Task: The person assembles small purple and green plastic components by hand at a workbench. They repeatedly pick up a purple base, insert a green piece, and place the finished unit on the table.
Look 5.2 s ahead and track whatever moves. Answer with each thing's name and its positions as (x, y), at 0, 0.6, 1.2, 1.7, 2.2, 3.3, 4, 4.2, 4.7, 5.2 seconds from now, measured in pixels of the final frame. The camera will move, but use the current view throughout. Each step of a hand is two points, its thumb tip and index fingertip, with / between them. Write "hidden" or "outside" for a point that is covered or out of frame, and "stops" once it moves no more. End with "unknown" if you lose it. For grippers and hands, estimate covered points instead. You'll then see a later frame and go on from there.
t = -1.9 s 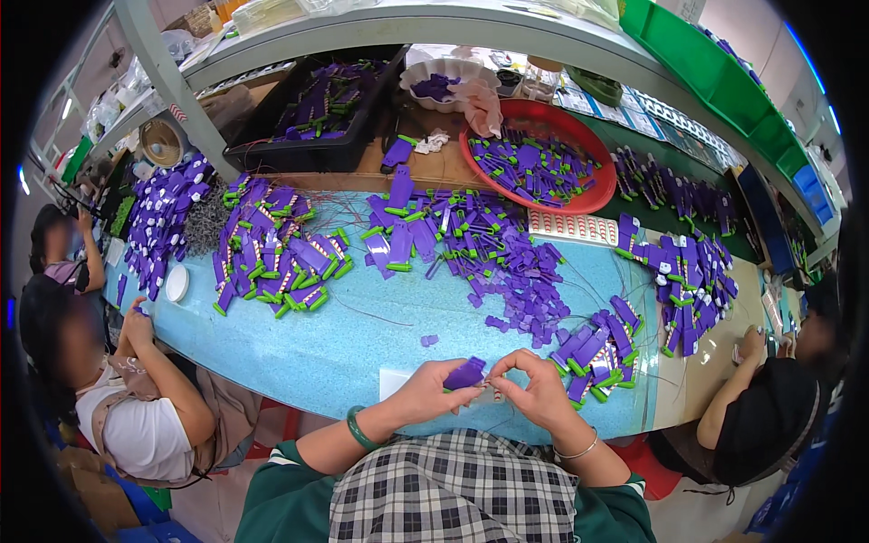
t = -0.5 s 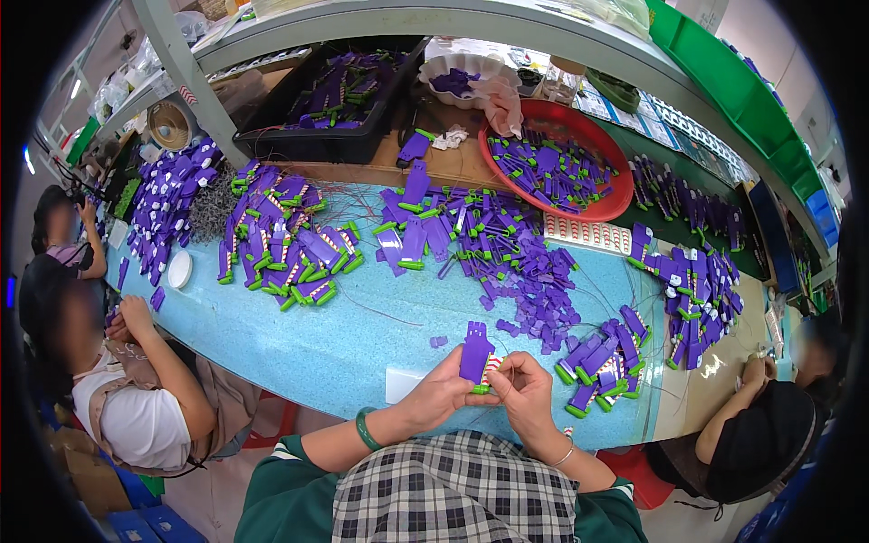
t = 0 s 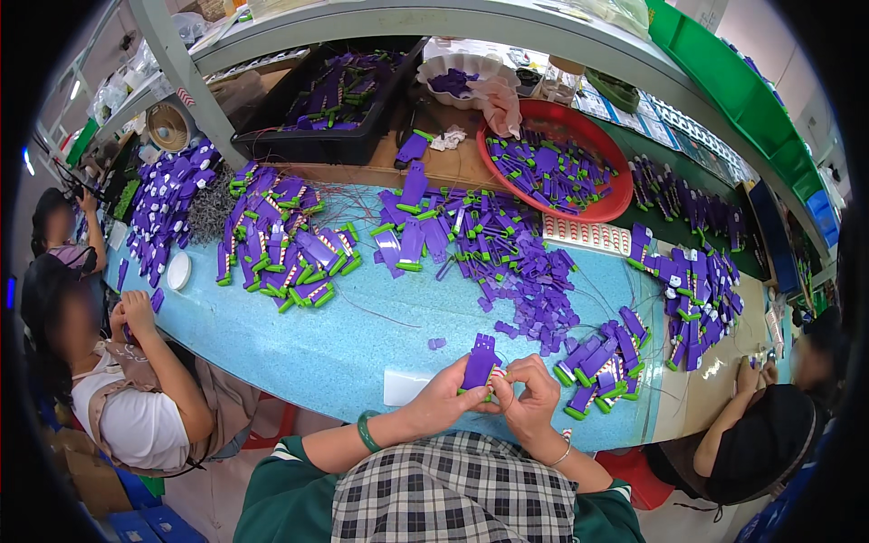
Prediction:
purple plastic body with green end: (479, 367) (490, 391) (481, 380) (482, 407) (517, 363) (506, 355) (500, 372) (492, 374) (471, 397) (466, 394)
red and white chevron sticker: (494, 376) (477, 394) (489, 385) (497, 384) hidden (521, 357) (510, 374) (503, 374) (485, 396) (478, 401)
green-tipped purple insert: hidden hidden hidden hidden hidden (465, 327) (472, 354) (463, 354) hidden hidden
left hand: (488, 387)/(498, 366) (498, 391)/(492, 420) (471, 389)/(469, 394) (465, 406)/(473, 406) (497, 362)/(496, 350) (464, 327)/(467, 317) (471, 364)/(477, 348) (460, 362)/(467, 350) (477, 399)/(479, 389) (473, 380)/(477, 394)
right hand: (493, 376)/(505, 382) (477, 391)/(478, 379) (493, 367)/(484, 364) (480, 395)/(471, 417) (516, 380)/(522, 366) (510, 373)/(516, 343) (504, 382)/(506, 361) (500, 390)/(497, 364) (489, 412)/(483, 391) (486, 395)/(486, 383)

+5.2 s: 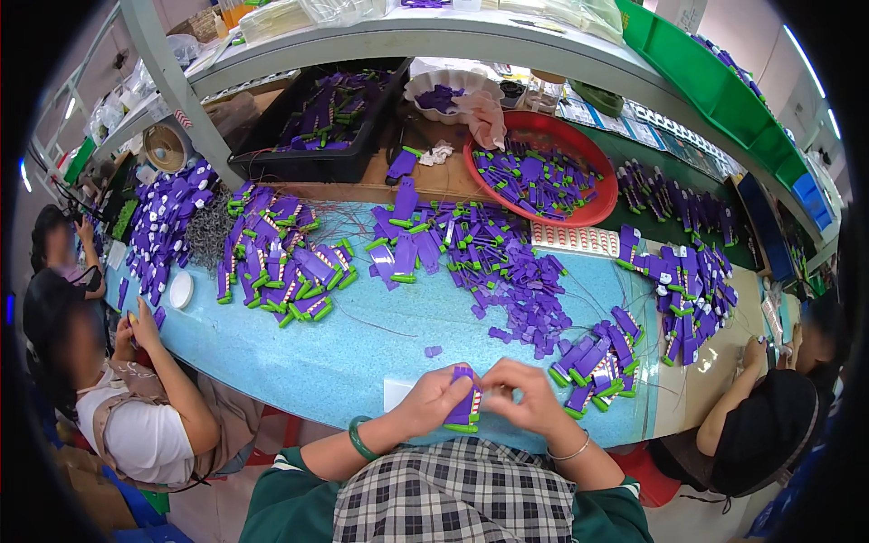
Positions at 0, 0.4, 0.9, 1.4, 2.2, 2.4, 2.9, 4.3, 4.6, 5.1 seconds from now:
purple plastic body with green end: (463, 399) (379, 352) (416, 352) (475, 387) (583, 345) hidden hidden hidden hidden hidden
purple plastic body with green end: (405, 257) (405, 257) (405, 257) (405, 257) (398, 253) (397, 252) (467, 384) (464, 365) (465, 366) (471, 376)
red and white chevron sticker: (475, 405) (392, 350) hidden hidden hidden hidden hidden hidden hidden hidden
red and white chevron sticker: (501, 395) (501, 395) (501, 395) (501, 395) (501, 395) (501, 395) (487, 395) (482, 371) (482, 374) (486, 384)
small purple plastic cap: (498, 334) (498, 334) (494, 354) (486, 379) hidden hidden hidden hidden hidden hidden
left hand: (469, 384)/(474, 399) (377, 335)/(395, 349) (418, 346)/(425, 343) (484, 392)/(480, 386) (421, 278)/(403, 252) (408, 267)/(393, 230) (468, 396)/(474, 385) (466, 382)/(478, 353) (467, 387)/(478, 354) (482, 396)/(491, 377)
right hand: (482, 399)/(482, 387) (514, 335)/(517, 333) (498, 349)/(494, 345) (489, 379)/(497, 375) (573, 354)/(579, 339) (497, 401)/(499, 380) (488, 395)/(487, 384) (478, 382)/(484, 379) (478, 385)/(486, 380) (489, 382)/(500, 389)

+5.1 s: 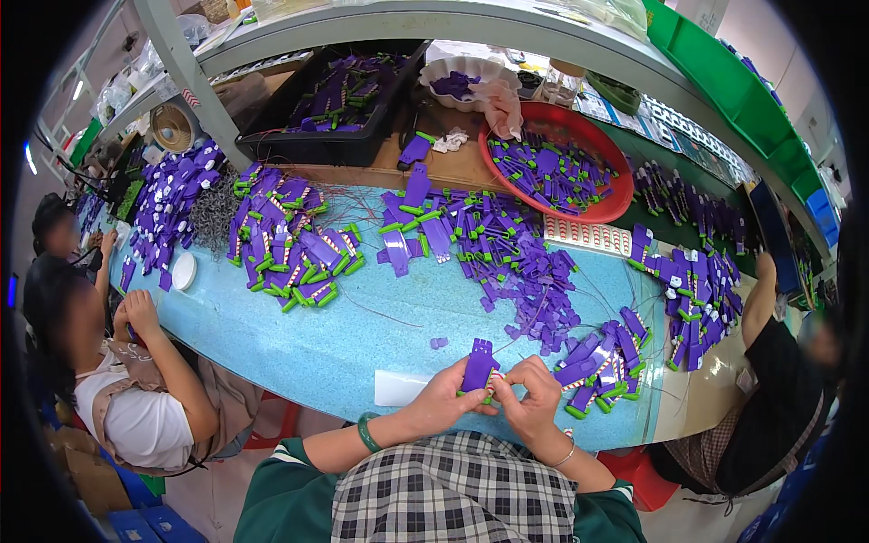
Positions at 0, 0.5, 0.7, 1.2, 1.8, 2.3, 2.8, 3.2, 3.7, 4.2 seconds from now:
purple plastic body with green end: (478, 371) (484, 389) (489, 398) (485, 383) (491, 405) (495, 366) (532, 351) (521, 360) (495, 369) (509, 368)
red and white chevron sticker: (493, 380) (475, 389) (475, 397) (490, 387) (494, 387) (505, 369) (539, 353) (529, 358) (504, 366) (519, 368)
green-tipped purple insert: hidden hidden hidden hidden hidden hidden hidden (489, 276) (472, 383) (476, 358)
left hand: (487, 391)/(497, 372) (490, 377)/(491, 404) (498, 390)/(490, 419) (470, 393)/(472, 392) (469, 405)/(479, 401) (489, 372)/(484, 370) (517, 354)/(514, 358) (474, 295)/(482, 289) (469, 383)/(482, 370) (474, 370)/(478, 355)
right hand: (495, 377)/(506, 385) (464, 401)/(472, 369) (484, 388)/(475, 386) (493, 371)/(490, 372) (488, 404)/(487, 427) (503, 395)/(501, 369) (518, 363)/(520, 349) (513, 379)/(513, 347) (490, 387)/(485, 368) (510, 384)/(515, 357)

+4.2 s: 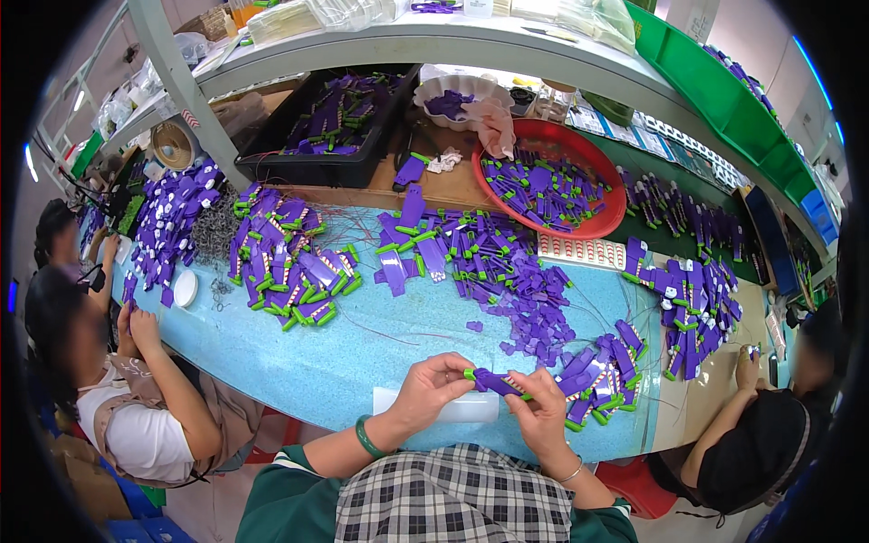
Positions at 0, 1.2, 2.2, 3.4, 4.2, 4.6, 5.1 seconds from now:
purple plastic body with green end: (502, 384) (433, 383) (477, 398) (591, 353) hidden hidden hidden
purple plastic body with green end: (394, 270) (394, 270) (394, 270) (386, 258) (394, 245) (391, 314) (436, 359)
white sticker backing strip: (443, 406) (443, 406) (443, 406) (443, 406) (580, 478) (581, 489) hidden
small purple plastic cap: hidden (506, 347) (489, 393) hidden hidden hidden hidden
left hand: (470, 386)/(473, 372) (442, 398)/(440, 398) (487, 411)/(478, 399) (408, 273)/(386, 259) (382, 248)/(385, 238) (379, 304)/(390, 296) (436, 363)/(441, 353)
right hand: (506, 399)/(510, 373) (511, 364)/(515, 360) (491, 402)/(497, 385) (577, 369)/(587, 351) (585, 487)/(578, 489) (543, 515)/(550, 511) (595, 300)/(593, 283)

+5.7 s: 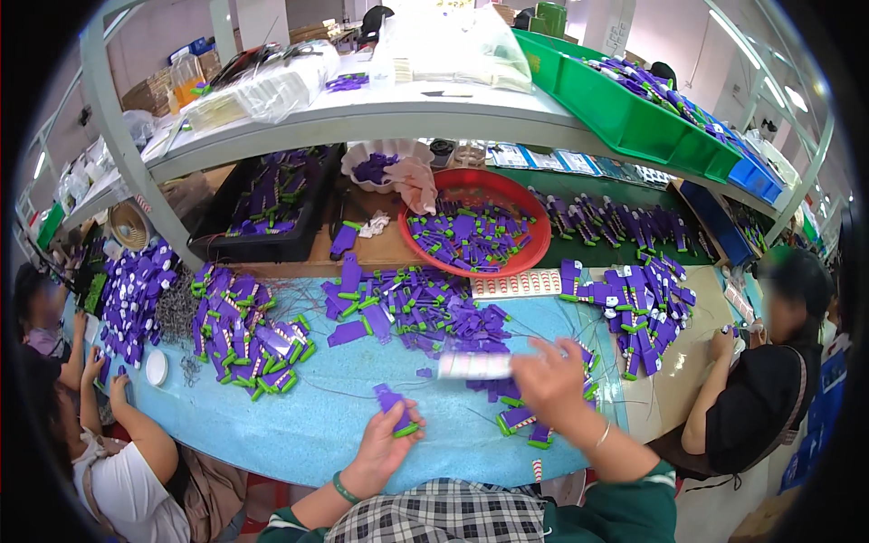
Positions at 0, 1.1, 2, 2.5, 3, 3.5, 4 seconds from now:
purple plastic body with green end: (396, 411) (374, 447) (389, 441) (377, 427) (398, 429) (407, 423) (409, 425)
strip of red and white stickers: (477, 367) (441, 448) (452, 455) stops
red and white chevron sticker: hidden (405, 451) (421, 460) (425, 444) (428, 428) stops
left hand: (400, 407)/(410, 403) (406, 443)/(402, 445) (411, 443)/(425, 446) (387, 429)/(387, 423) (424, 436)/(426, 438) (417, 436)/(424, 413) (420, 443)/(426, 411)
right hand: (522, 371)/(520, 365) (492, 443)/(504, 439) (423, 447)/(426, 440) (441, 448)/(445, 440) (447, 431)/(450, 418) (431, 435)/(438, 431) (431, 436)/(438, 431)

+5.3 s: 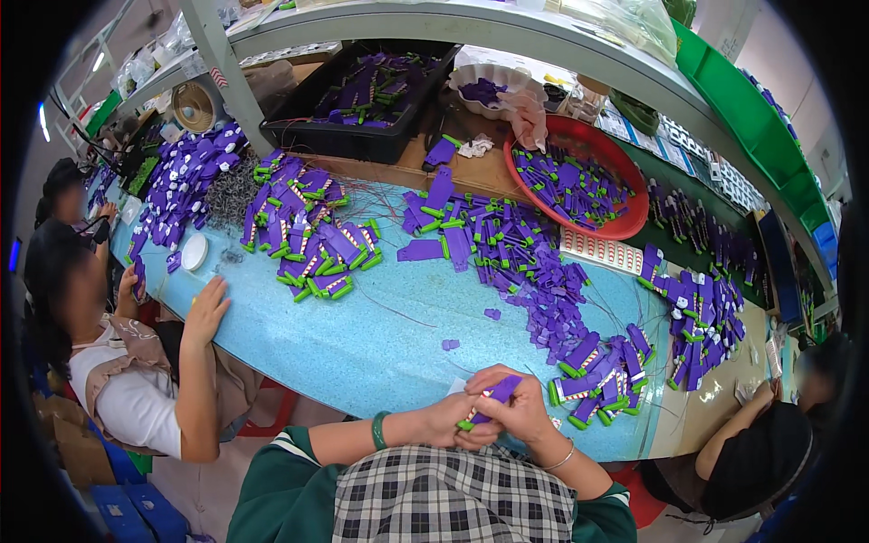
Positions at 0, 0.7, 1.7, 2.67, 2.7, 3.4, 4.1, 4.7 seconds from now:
purple plastic body with green end: (490, 402) (480, 401) (559, 345) (504, 373) (504, 374) (465, 374) (400, 317) (482, 382)
red and white chevron sticker: (478, 406) hidden (572, 348) (515, 376) (516, 375) (483, 378) (411, 325) hidden
green-tipped purple insert: hidden hidden (516, 278) (474, 355) (474, 357) hidden hidden hidden
small purple plastic cap: hidden hidden hidden hidden hidden hidden (490, 323) (489, 372)
left hand: (496, 395)/(490, 421) (467, 401)/(469, 409) (509, 301)/(509, 296) (471, 365)/(475, 350) (471, 367)/(475, 352) (475, 388)/(473, 374) (405, 313)/(416, 312) (489, 388)/(484, 383)
right hand: (475, 401)/(474, 391) (486, 377)/(486, 385) (557, 363)/(558, 350) (515, 388)/(512, 365) (516, 391)/(511, 367) (484, 387)/(482, 374) (502, 323)/(494, 317) (490, 377)/(497, 369)

